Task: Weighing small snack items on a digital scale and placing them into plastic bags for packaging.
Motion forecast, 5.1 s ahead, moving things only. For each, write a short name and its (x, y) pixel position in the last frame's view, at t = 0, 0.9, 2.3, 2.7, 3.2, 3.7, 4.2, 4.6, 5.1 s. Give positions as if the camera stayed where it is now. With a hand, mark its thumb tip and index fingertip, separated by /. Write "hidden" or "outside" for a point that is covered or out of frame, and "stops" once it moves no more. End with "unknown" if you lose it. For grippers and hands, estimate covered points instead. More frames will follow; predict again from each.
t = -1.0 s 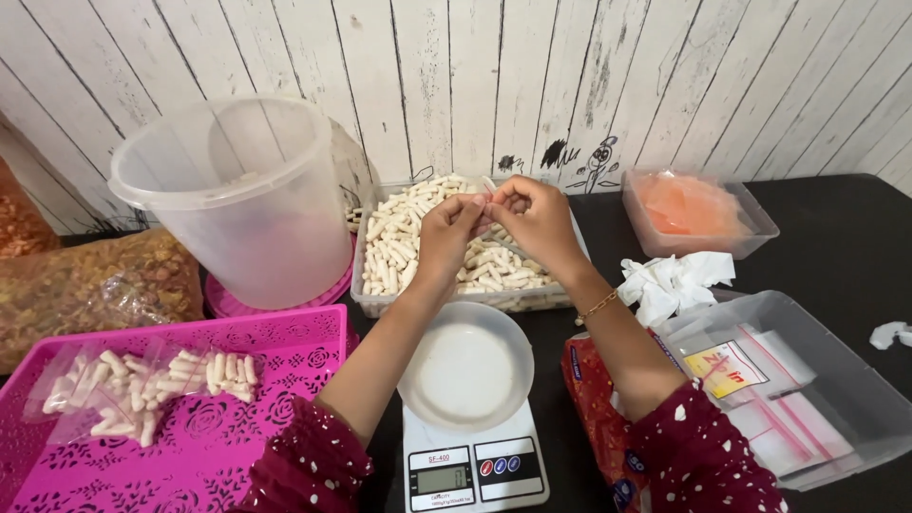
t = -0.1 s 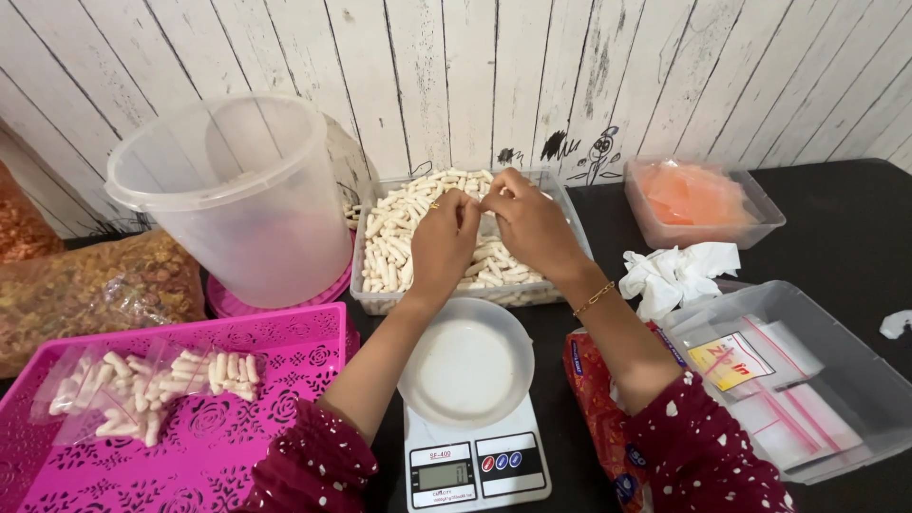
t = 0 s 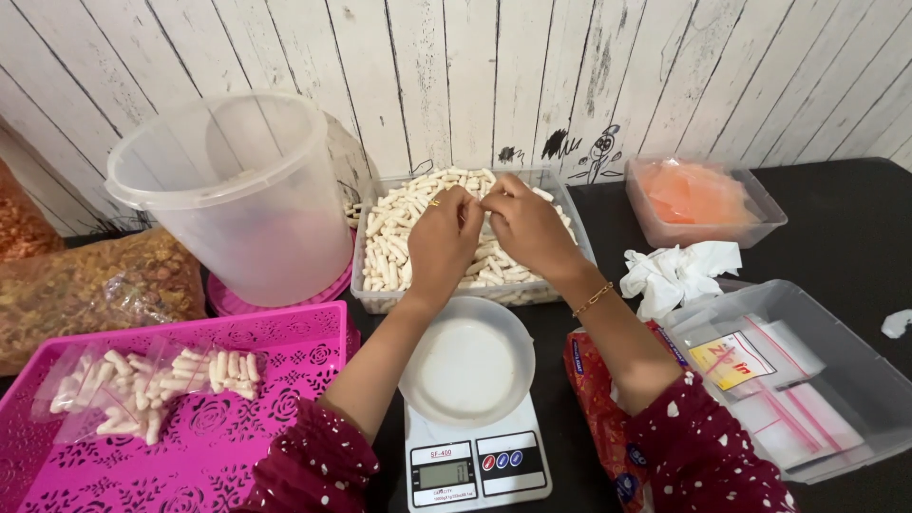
small clear zip bag: (483, 217) (490, 216) (479, 235) (451, 218) (451, 220) (454, 227) (451, 227) (450, 223) (446, 220)
metal spoon: hidden hidden (495, 231) (501, 233) (522, 208) (548, 213) (538, 212) (512, 190) (470, 200)
spoonful of white snack sticks: hidden hidden hidden hidden hidden hidden (504, 225) (479, 210) hidden
left hand: (477, 207)/(467, 221) (487, 208)/(476, 216) (492, 238)/(488, 214) (471, 226)/(446, 211) (470, 231)/(445, 217) (469, 243)/(447, 227) (470, 241)/(445, 230) (479, 240)/(447, 229) (489, 224)/(460, 216)
right hand: (493, 212)/(484, 216) (493, 218)/(479, 208) (486, 244)/(487, 238) (538, 248)/(551, 254) (556, 179)/(553, 186) (580, 182)/(574, 195) (578, 192)/(565, 199) (560, 160)/(549, 167) (494, 167)/(485, 182)

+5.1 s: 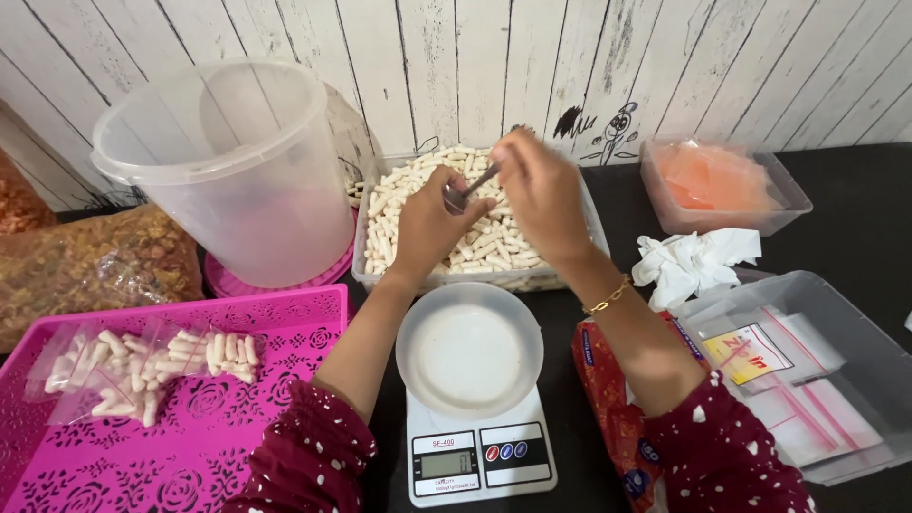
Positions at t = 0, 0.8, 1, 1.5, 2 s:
small clear zip bag: (452, 202) (440, 193) (438, 193) (429, 194) (440, 195)
metal spoon: (479, 181) (522, 196) (511, 201) (504, 205) (516, 156)
spoonful of white snack sticks: hidden hidden hidden (463, 213) (468, 165)
left hand: (497, 207)/(466, 198) (473, 199)/(440, 189) (468, 199)/(439, 190) (452, 201)/(430, 187) (468, 207)/(439, 199)
right hand: (505, 146)/(495, 162) (558, 173)/(545, 180) (557, 187)/(540, 190) (547, 187)/(533, 192) (571, 136)/(557, 142)

